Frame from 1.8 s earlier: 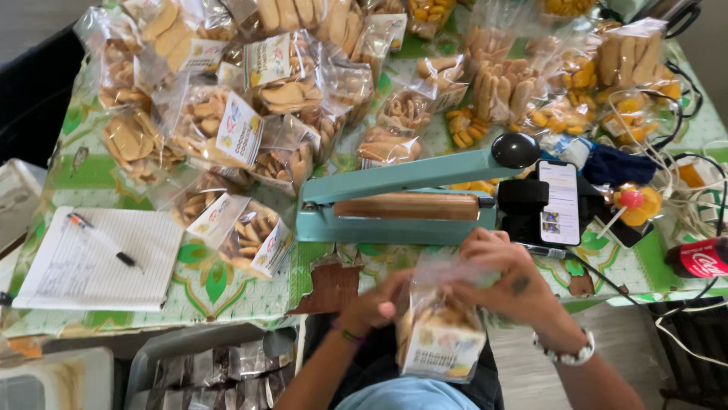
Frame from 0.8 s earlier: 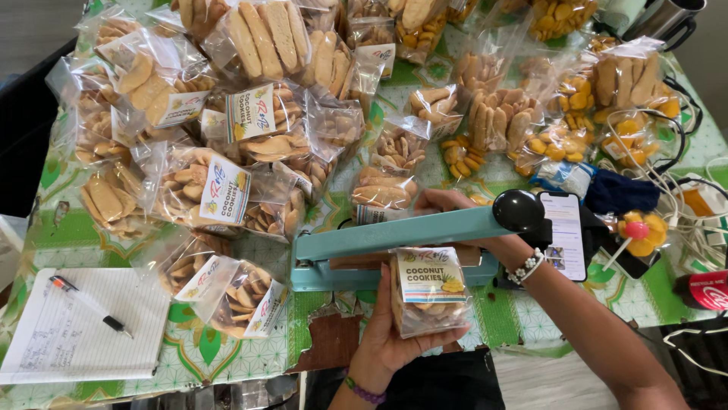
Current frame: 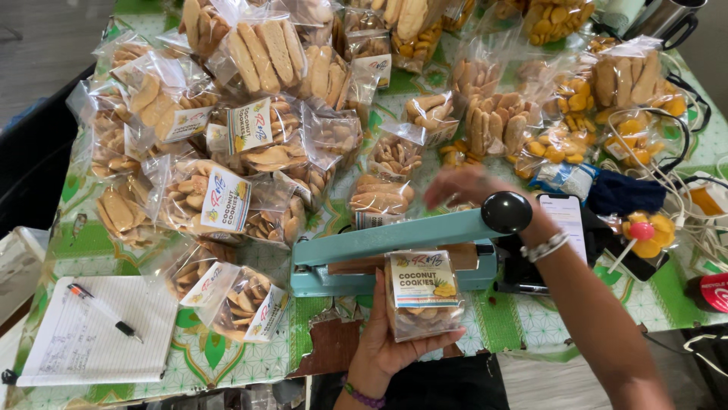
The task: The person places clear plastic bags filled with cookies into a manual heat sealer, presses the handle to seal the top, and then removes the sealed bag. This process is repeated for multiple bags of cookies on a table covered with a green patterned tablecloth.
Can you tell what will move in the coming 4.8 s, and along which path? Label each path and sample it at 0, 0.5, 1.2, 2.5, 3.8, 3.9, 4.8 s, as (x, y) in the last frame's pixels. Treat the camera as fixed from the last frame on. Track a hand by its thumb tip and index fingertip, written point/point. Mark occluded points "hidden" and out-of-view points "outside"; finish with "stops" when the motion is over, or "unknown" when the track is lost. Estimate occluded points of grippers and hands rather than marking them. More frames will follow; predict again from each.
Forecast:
left hand: (375, 274)/(433, 272) (376, 276)/(435, 276) (374, 278)/(432, 277) (375, 277)/(433, 278) (373, 276)/(435, 281) (373, 276)/(435, 282) (373, 291)/(426, 283)
right hand: (442, 173)/(424, 198) (433, 246)/(438, 207) (437, 247)/(443, 221) (435, 251)/(447, 226) (434, 251)/(447, 228) (434, 252)/(446, 228) (442, 205)/(441, 183)

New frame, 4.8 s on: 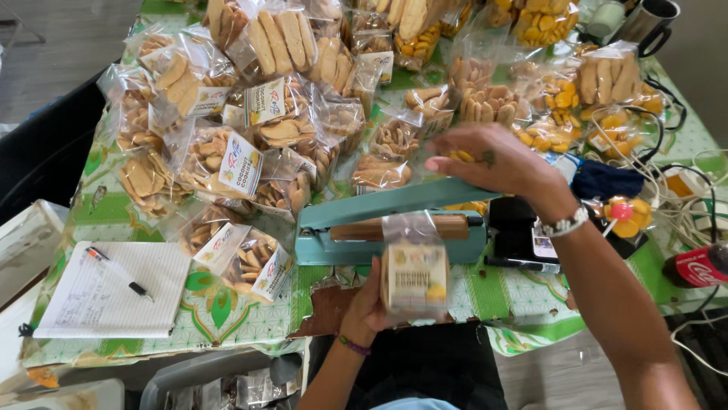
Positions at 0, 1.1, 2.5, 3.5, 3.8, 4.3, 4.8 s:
labeled clear bag of coconut cookies: (414, 271) (399, 292) (384, 68) (377, 82) stops
labeled clear bag of coconut cookies: (491, 107) (491, 107) (491, 107) (435, 245) (400, 277) (402, 292) (407, 286)
left hand: (373, 257)/(421, 253) (376, 299)/(376, 293) (437, 99)/(418, 86) (432, 331)/(383, 206) (398, 328)/(377, 245) (371, 271)/(374, 263) (387, 258)/(384, 250)
right hand: (434, 171)/(434, 156) (410, 294)/(428, 283) (503, 57)/(504, 55) (446, 307)/(483, 185) (407, 330)/(429, 234) (422, 261)/(414, 256) (422, 255)/(421, 251)

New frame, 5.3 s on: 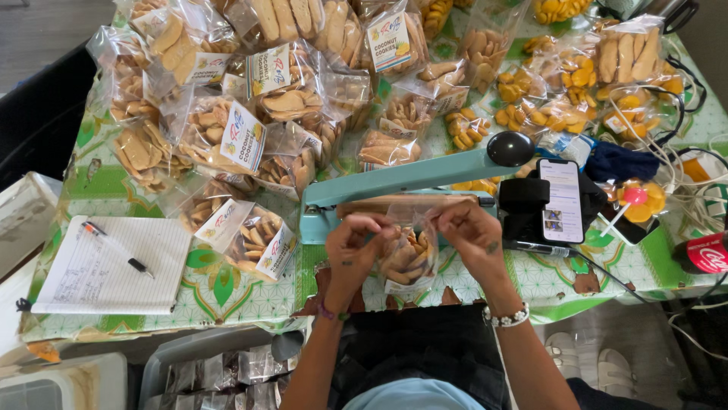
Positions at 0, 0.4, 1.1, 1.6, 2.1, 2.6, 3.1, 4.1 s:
labeled clear bag of coconut cookies: (408, 253) (413, 254) (410, 260) (403, 260) (402, 257) (407, 257) (407, 261) (395, 266)
left hand: (388, 232)/(380, 228) (405, 263)/(403, 239) (394, 248)/(390, 248) (390, 247)/(373, 229) (388, 252)/(356, 228) (400, 260)/(400, 252) (394, 252)/(367, 210) (385, 260)/(359, 224)
right hand: (440, 224)/(442, 220) (427, 255)/(423, 238) (421, 248)/(425, 239) (425, 247)/(442, 224) (416, 257)/(411, 225) (414, 252)/(414, 235) (423, 260)/(416, 218) (404, 263)/(404, 249)

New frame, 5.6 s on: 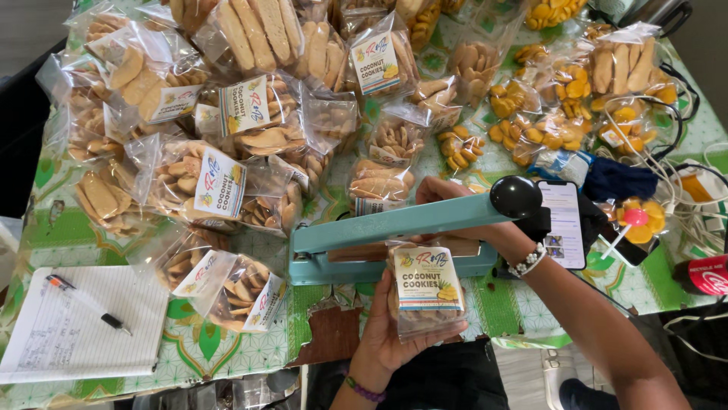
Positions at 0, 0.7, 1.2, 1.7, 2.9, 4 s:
left hand: (382, 270)/(438, 268) (383, 268)/(442, 267) (386, 271)/(444, 269) (385, 272)/(439, 271) (377, 258)/(438, 256) (377, 254)/(434, 253)
right hand: (419, 225)/(422, 205) (488, 161)/(453, 157) (451, 234)/(448, 193) (448, 235)/(441, 197) (447, 229)/(448, 207) (447, 226)/(448, 210)

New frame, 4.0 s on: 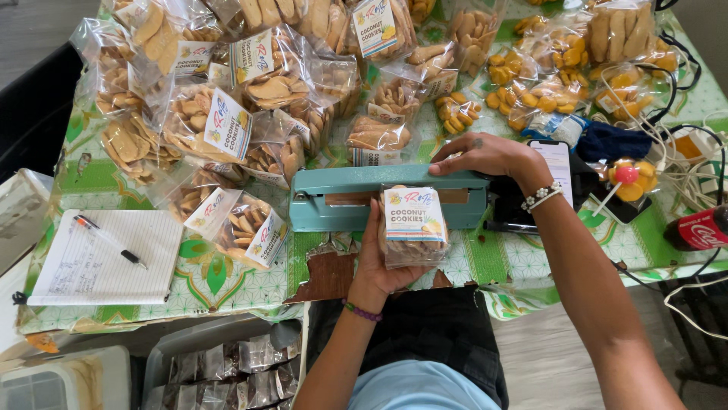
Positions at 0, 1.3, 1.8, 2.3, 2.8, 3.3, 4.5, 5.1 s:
teal manual heat sealer: (390, 188) (392, 189) (402, 198) stops
labeled clear bag of coconut cookies: (413, 225) (415, 225) (412, 254) (393, 264) (381, 259) (369, 149) hidden (370, 66)
tall clear bag of long cookies: (473, 32) (473, 32) (473, 32) (473, 32) (473, 32) (473, 32) (448, 75) (403, 166)
left hand: (368, 201)/(423, 201) (369, 203)/(426, 204) (370, 237)/(413, 220) (392, 267)/(390, 247) (372, 273)/(351, 263) (388, 189)/(345, 117) (425, 81)/outside (291, 166)/(349, 124)
right hand: (434, 173)/(439, 164) (444, 155)/(451, 158) (434, 196)/(426, 177) (406, 263)/(394, 253) (398, 265)/(421, 247) (395, 129)/(392, 91) (522, 92)/outside outside/(702, 49)

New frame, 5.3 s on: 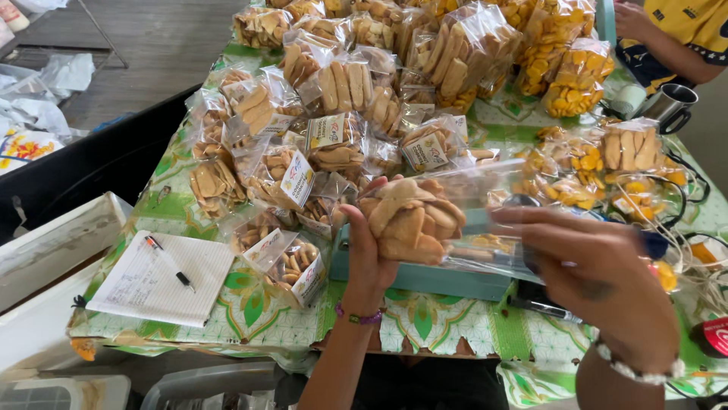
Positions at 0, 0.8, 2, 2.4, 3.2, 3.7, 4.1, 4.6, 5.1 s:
tall clear bag of long cookies: (423, 220) (431, 239) (421, 248) (424, 250) (432, 272) (408, 244) (423, 286) (416, 299) (416, 314)
left hand: (344, 207)/(384, 181) (362, 225)/(386, 195) (360, 230)/(384, 202) (356, 220)/(387, 206) (375, 248)/(394, 214) (358, 234)/(407, 228) (413, 317)/(378, 239) (374, 289)/(394, 263) (397, 281)/(401, 275)
right hand: (504, 280)/(499, 181) (456, 240)/(454, 239) (453, 254)/(452, 245) (478, 256)/(462, 243) (472, 276)/(464, 264) (537, 319)/(570, 203) (423, 338)/(445, 236) (483, 299)/(444, 255) (442, 282)/(437, 276)

